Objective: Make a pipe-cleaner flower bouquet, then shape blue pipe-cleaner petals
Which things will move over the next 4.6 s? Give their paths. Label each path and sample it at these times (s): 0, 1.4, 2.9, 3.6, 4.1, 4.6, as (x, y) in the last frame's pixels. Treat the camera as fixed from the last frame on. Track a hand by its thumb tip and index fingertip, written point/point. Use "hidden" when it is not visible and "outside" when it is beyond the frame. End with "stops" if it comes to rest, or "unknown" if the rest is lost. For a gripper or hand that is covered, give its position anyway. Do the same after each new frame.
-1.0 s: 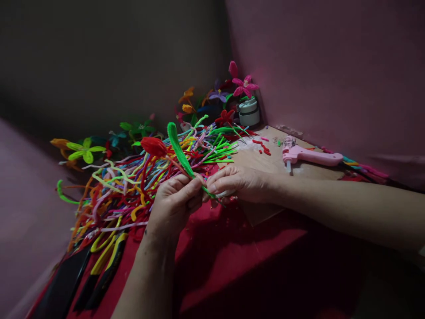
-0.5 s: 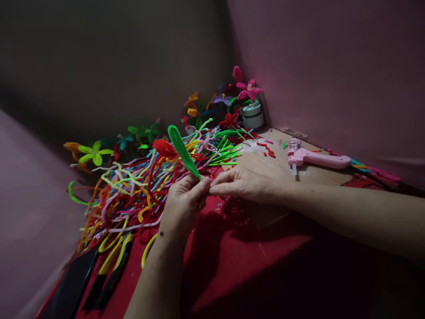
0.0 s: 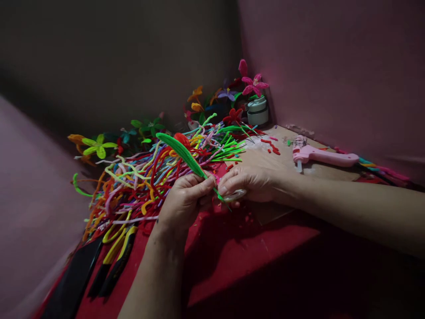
left hand: (216, 180)/(212, 188) (218, 183)/(217, 187) (217, 179)/(205, 193) (220, 179)/(213, 191) (221, 187)/(217, 198) (221, 181)/(219, 188)
right hand: (223, 195)/(225, 200) (223, 192)/(228, 193) (221, 196)/(228, 202) (220, 197)/(225, 200) (226, 203)/(230, 208) (220, 195)/(226, 200)

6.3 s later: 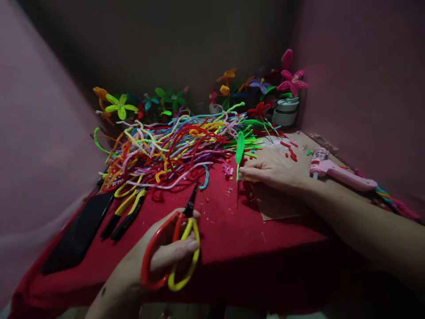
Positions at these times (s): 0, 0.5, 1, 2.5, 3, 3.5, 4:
red pipe-cleaner tulip with green leaf: (240, 153) (241, 151) (242, 151) (240, 163) (241, 164) (246, 155) (249, 152)
scissors with red and yellow handles: (180, 237) (232, 238) (235, 225) (221, 235) (174, 204) (163, 210) (163, 210)
yellow and white tape roll: hidden (252, 177) hidden hidden hidden hidden (263, 171)
left hand: (197, 241)/(199, 222) (243, 240)/(244, 240) (245, 224)/(243, 225) (229, 240)/(231, 234) (178, 200)/(177, 197) (247, 175)/(245, 172) (243, 178)/(243, 176)
right hand: (241, 171)/(256, 184) (241, 166)/(257, 180) (238, 178)/(248, 186) (245, 181)/(242, 187) (245, 177)/(243, 185) (249, 174)/(246, 180) (248, 155)/(251, 177)

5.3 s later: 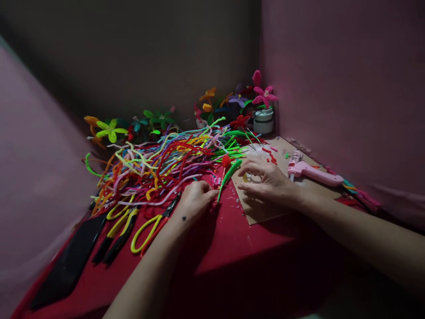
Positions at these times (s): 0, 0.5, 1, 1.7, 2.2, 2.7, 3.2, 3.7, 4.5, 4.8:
red pipe-cleaner tulip with green leaf: (225, 175) (227, 155) (224, 142) (221, 146) (216, 143) (206, 150) (208, 160) (215, 157) (213, 157) (216, 153)
left hand: (217, 191)/(213, 199) (224, 186)/(217, 194) (210, 180)/(214, 186) (224, 187)/(223, 195) (226, 185)/(220, 193) (210, 153)/(209, 168) (211, 164)/(212, 170) (184, 160)/(187, 159) (202, 170)/(209, 162) (189, 171)/(194, 163)
right hand: (240, 184)/(240, 178) (234, 183)/(232, 187) (215, 164)/(221, 167) (217, 170)/(227, 173) (216, 172)/(221, 176) (216, 179)/(218, 187) (217, 185)/(222, 193) (218, 180)/(219, 190) (216, 180)/(222, 189) (217, 175)/(221, 186)

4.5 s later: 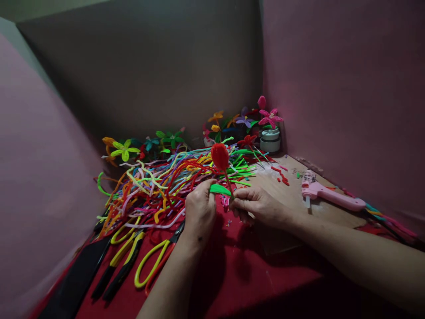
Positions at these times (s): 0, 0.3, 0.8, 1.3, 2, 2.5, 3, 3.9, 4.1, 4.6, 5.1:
red pipe-cleaner tulip with green leaf: (225, 177) (228, 173) (238, 163) (237, 165) (250, 160) (249, 158) (248, 156) (237, 165) (239, 164) (217, 170) (214, 170)
left hand: (213, 191)/(221, 183) (199, 191)/(205, 182) (204, 181)/(203, 182) (205, 177)/(205, 201) (217, 183)/(219, 183) unknown
right hand: (230, 203)/(236, 213) (231, 197)/(235, 209) (236, 183)/(231, 189) (237, 183)/(237, 194) (245, 173)/(245, 182) (244, 175)/(243, 187) (243, 175)/(243, 185) (238, 189)/(240, 193) (238, 189)/(242, 194) (255, 166)/(251, 164) (263, 148)/(260, 148)

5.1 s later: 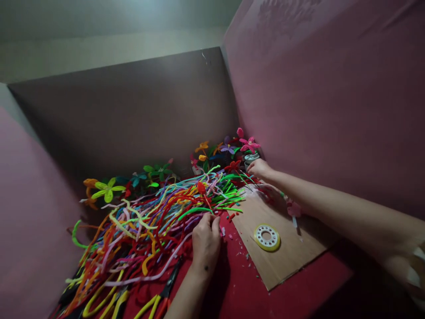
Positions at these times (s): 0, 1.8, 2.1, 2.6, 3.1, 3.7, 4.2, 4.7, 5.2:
red pipe-cleaner tulip with green leaf: (206, 201) (206, 201) (206, 202) (203, 196) (206, 200) (207, 197) (203, 190) (200, 194) (203, 190)
white pipe-cleaner flower with green leaf: hidden (245, 147) (241, 145) (224, 175) (220, 184) (204, 200) (207, 206) (216, 212) (201, 201)
left hand: (218, 218)/(219, 224) (225, 224)/(228, 228) (225, 220)/(227, 224) (224, 216)/(224, 217) (229, 219)/(226, 211) (220, 212)/(219, 229) (221, 214)/(221, 220) (221, 220)/(219, 236) (215, 210)/(215, 226)
right hand: (248, 172)/(246, 172) (250, 166)/(247, 165) (240, 170)/(241, 169) (225, 206)/(228, 207) (228, 215)/(224, 218) (226, 229)/(231, 238) (223, 230)/(221, 236) (224, 228)/(222, 237) (224, 229)/(227, 239)

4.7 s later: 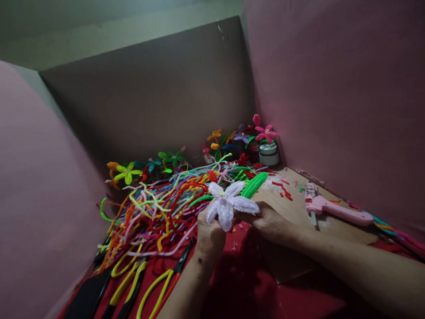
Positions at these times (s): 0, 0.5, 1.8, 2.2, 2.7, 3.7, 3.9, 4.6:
red pipe-cleaner tulip with green leaf: (212, 182) (215, 178) (213, 180) (212, 181) (216, 186) (219, 178) (220, 179) (222, 184)
white pipe-cleaner flower with green leaf: (227, 201) (212, 189) (225, 201) (229, 205) (214, 189) (217, 191) stops
left hand: (233, 209)/(230, 225) (227, 199)/(226, 215) (233, 206)/(237, 218) (235, 211)/(235, 226) (228, 199)/(228, 218) (225, 199)/(231, 215) (228, 200)/(235, 215) (230, 200)/(235, 217)
right hand: (236, 217)/(233, 226) (235, 218)/(238, 229) (236, 221)/(234, 234) (236, 222)/(231, 229) (234, 222)/(233, 233) (237, 218)/(236, 230) (240, 224)/(234, 233) (242, 223)/(241, 236)

